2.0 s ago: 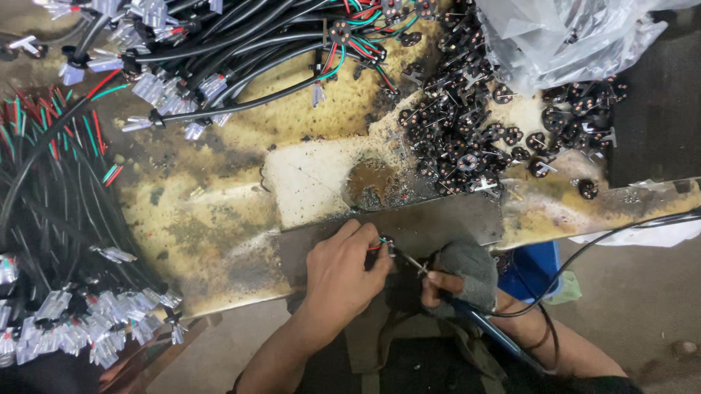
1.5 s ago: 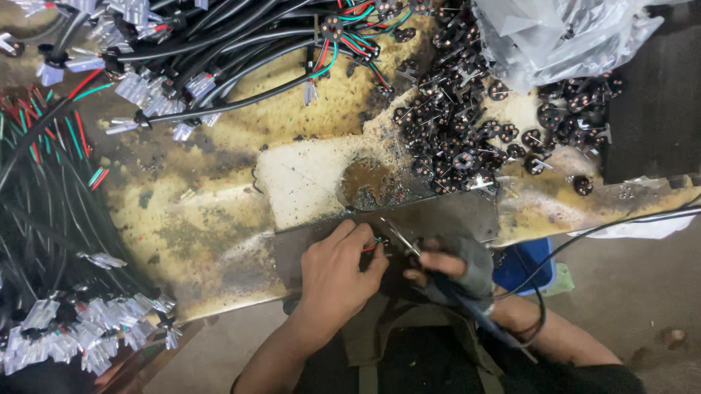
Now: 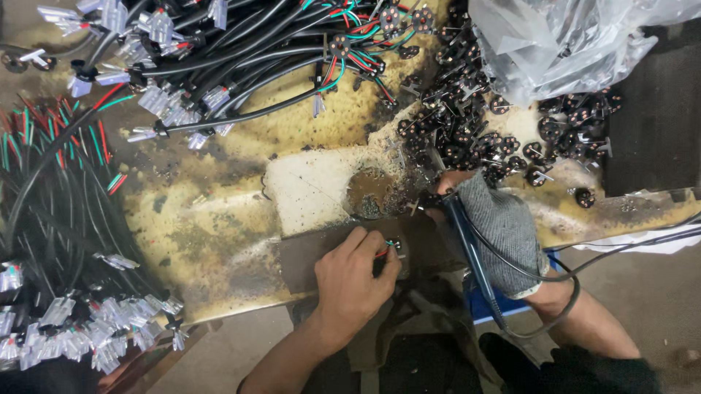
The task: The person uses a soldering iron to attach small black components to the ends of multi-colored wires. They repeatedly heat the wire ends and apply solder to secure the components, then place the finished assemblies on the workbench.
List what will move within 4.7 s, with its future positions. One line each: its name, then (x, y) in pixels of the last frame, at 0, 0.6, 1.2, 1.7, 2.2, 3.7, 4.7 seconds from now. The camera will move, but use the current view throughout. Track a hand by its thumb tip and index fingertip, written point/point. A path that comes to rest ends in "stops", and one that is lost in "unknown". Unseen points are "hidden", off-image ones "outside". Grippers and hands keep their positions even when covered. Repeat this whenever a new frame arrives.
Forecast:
blue soldering iron: (464, 239) (458, 274) (453, 271) (452, 270) (466, 267) (471, 267) (461, 287)
black cable with colored wires: (378, 257) (380, 258) (286, 149) (282, 139) stops
black cable with colored wires: hidden hidden hidden (20, 234) (383, 276) (361, 277) (364, 266)
small round black component: (427, 201) (412, 234) (407, 229) (404, 237) (406, 238) (406, 238) (405, 253)
left hand: (393, 253)/(381, 253) (392, 254)/(379, 254) (284, 206)/(266, 167) (47, 242)/(54, 240) (401, 278)/(390, 274) (390, 267)/(386, 260) (391, 254)/(385, 250)
right hand: (436, 213)/(447, 190) (409, 241)/(436, 227) (412, 237)/(439, 226) (409, 246)/(435, 228) (406, 262)/(424, 239) (407, 265)/(427, 242) (421, 267)/(447, 239)

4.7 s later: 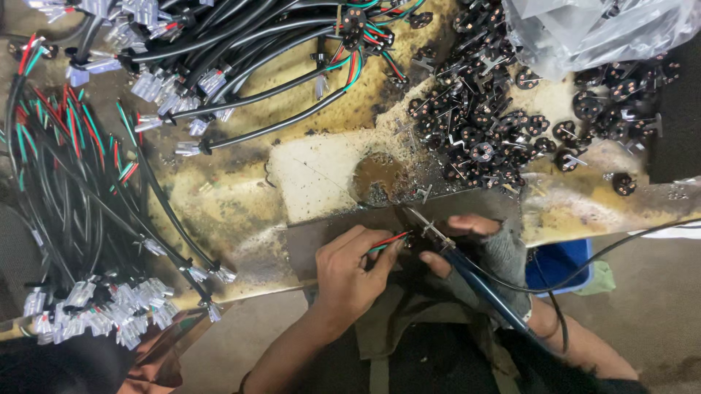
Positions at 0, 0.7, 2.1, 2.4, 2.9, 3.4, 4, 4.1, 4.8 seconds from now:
blue soldering iron: (473, 278) (486, 311) (510, 307) (499, 309) (503, 311) (487, 303) (481, 301) (474, 301) (492, 265)
black cable with colored wires: (370, 254) (387, 246) (386, 244) (379, 249) (379, 246) (381, 245) (383, 245) (382, 244) (373, 250)
right hand: (431, 256)/(459, 227) (447, 274)/(449, 285) (465, 258)/(468, 269) (458, 273)/(467, 272) (455, 278)/(459, 287) (451, 273)/(466, 264) (441, 274)/(454, 259) (443, 288)/(432, 276) (430, 233)/(468, 219)

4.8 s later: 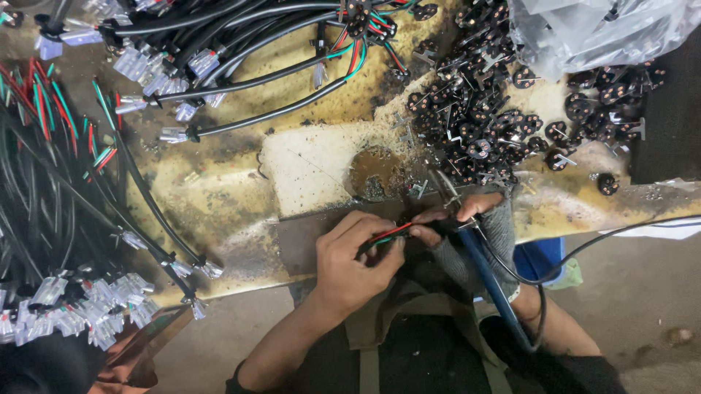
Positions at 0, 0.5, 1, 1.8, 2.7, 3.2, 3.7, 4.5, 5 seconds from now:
blue soldering iron: (480, 260) (483, 253) (468, 259) (438, 283) (448, 281) (473, 310) (488, 302) (490, 305) (493, 293)
black cable with colored wires: (366, 245) (378, 254) (344, 220) (366, 257) (362, 246) (373, 249) stops
small round black component: (401, 232) (387, 225) (373, 217) (394, 229) (389, 234) (396, 236) stops
left hand: (397, 241)/(391, 229) (404, 240)/(401, 231) (364, 198)/(358, 205) (382, 234)/(378, 246) (384, 237)/(374, 237) (393, 239)/(378, 244) (394, 239)/(379, 241) stops
right hand: (419, 229)/(458, 215) (421, 230)/(457, 211) (406, 230)/(442, 209) (415, 248)/(415, 233) (416, 248)/(409, 237) (438, 270)/(440, 279) (449, 266)/(457, 258) (435, 271)/(445, 264) (439, 245)/(446, 247)

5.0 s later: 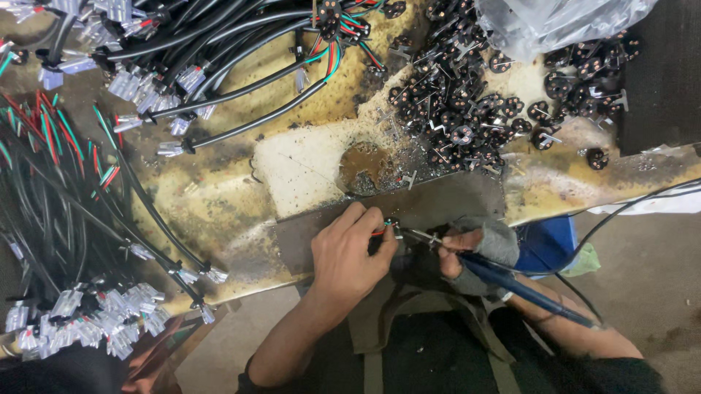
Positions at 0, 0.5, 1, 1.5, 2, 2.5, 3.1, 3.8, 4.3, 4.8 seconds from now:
blue soldering iron: (498, 279) (485, 284) (432, 147) (473, 260) (451, 290) (458, 273) (464, 253) (470, 250) (465, 255) (484, 248)
black cable with colored wires: (373, 239) (375, 238) (376, 231) (379, 233) (378, 235) (366, 245) (384, 242) (294, 247) (232, 126) (232, 126)
black cable with colored wires: (141, 197) (141, 197) (141, 197) (141, 197) (141, 197) (141, 197) (141, 197) (141, 197) (86, 243) (379, 254)
small round black component: (392, 227) (392, 225) (394, 217) (397, 221) (394, 221) (381, 228) (397, 222) (340, 191) (306, 52) (306, 52)
small round black component: hidden hidden hidden (432, 205) hidden hidden (418, 206) (409, 207) (401, 208) (404, 212)
left hand: (389, 229)/(375, 231) (390, 229)/(376, 230) (392, 223)/(379, 222) (395, 226)/(380, 225) (393, 226)/(377, 224) (380, 233)/(367, 237) (398, 230)/(385, 231) (319, 224)/(311, 212) (116, 237)/(109, 239) (395, 250)/(390, 244)
right hand: (441, 236)/(448, 237) (433, 245)/(444, 238) (405, 95)/(382, 72) (437, 217)/(443, 208) (431, 231)/(409, 212) (416, 220)/(417, 202) (415, 218)/(443, 200) (413, 220)/(441, 209) (413, 221)/(431, 206) (415, 230)/(444, 206)

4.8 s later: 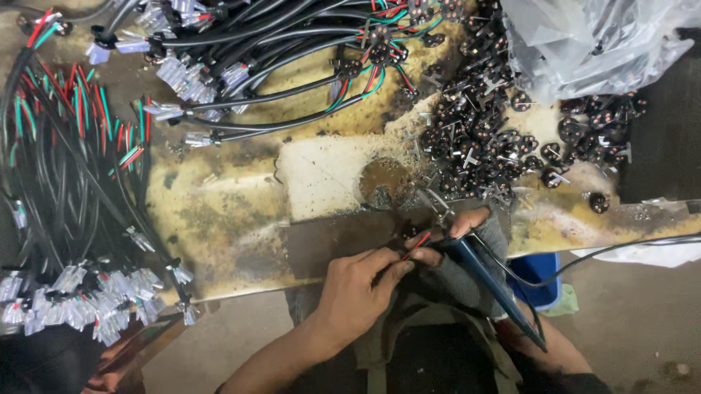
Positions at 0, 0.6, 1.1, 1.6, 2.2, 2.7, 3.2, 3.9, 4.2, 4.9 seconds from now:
blue soldering iron: (484, 276) (476, 286) (470, 281) (449, 291) (484, 319) (488, 317) (479, 332) (496, 318) (493, 307) (473, 307)
black cable with colored wires: (386, 269) (368, 262) (374, 264) (364, 214) (377, 259) (379, 255) stops
small round black component: (410, 232) (404, 232) (404, 231) (406, 237) (405, 249) (404, 244) stops
left hand: (399, 267)/(394, 261) (390, 247)/(383, 244) (395, 251)/(388, 243) (377, 204)/(367, 204) (399, 254)/(391, 250) stops
right hand: (418, 250)/(449, 231) (418, 247)/(452, 234) (413, 250)/(449, 233) (411, 269)/(426, 239) (443, 286)/(449, 289) (439, 276)/(439, 278) (456, 280)/(456, 286) (447, 275)/(447, 276) (449, 265)/(460, 266) (430, 276)/(427, 262)

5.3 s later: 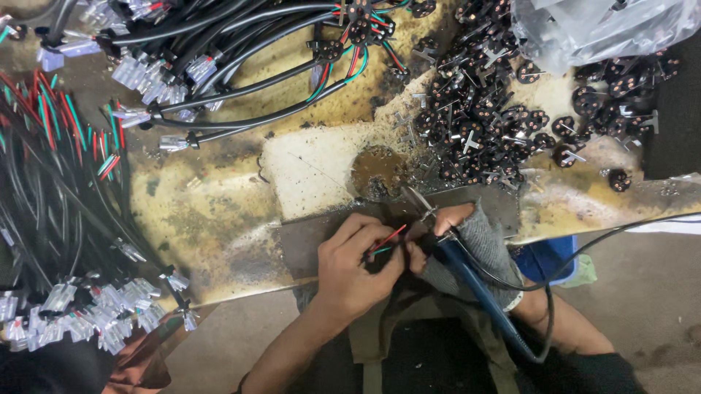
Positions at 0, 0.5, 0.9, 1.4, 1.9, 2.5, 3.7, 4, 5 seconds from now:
blue soldering iron: (471, 278) (477, 273) (471, 277) (451, 298) (450, 298) (448, 300) (500, 306) (484, 321) (498, 308)
black cable with colored wires: (370, 253) (374, 257) (356, 213) (365, 268) (357, 264) (361, 267) (376, 254) stops
small round black component: (407, 239) (395, 221) (386, 206) (399, 240) (383, 237) (390, 244) (398, 237) stops
left hand: (395, 250)/(389, 234) (400, 246)/(396, 238) (369, 188)/(358, 202) (383, 249)/(378, 250) (388, 260)/(384, 265) (390, 268)/(389, 269) (393, 242)/(384, 247) stops
right hand: (421, 249)/(432, 242) (412, 239)/(415, 233) (411, 240)/(436, 232) (411, 268)/(413, 244) (418, 261)/(416, 249) (412, 265)/(414, 259) (448, 256)/(450, 253) (443, 271)/(445, 271) (441, 280)/(451, 274)

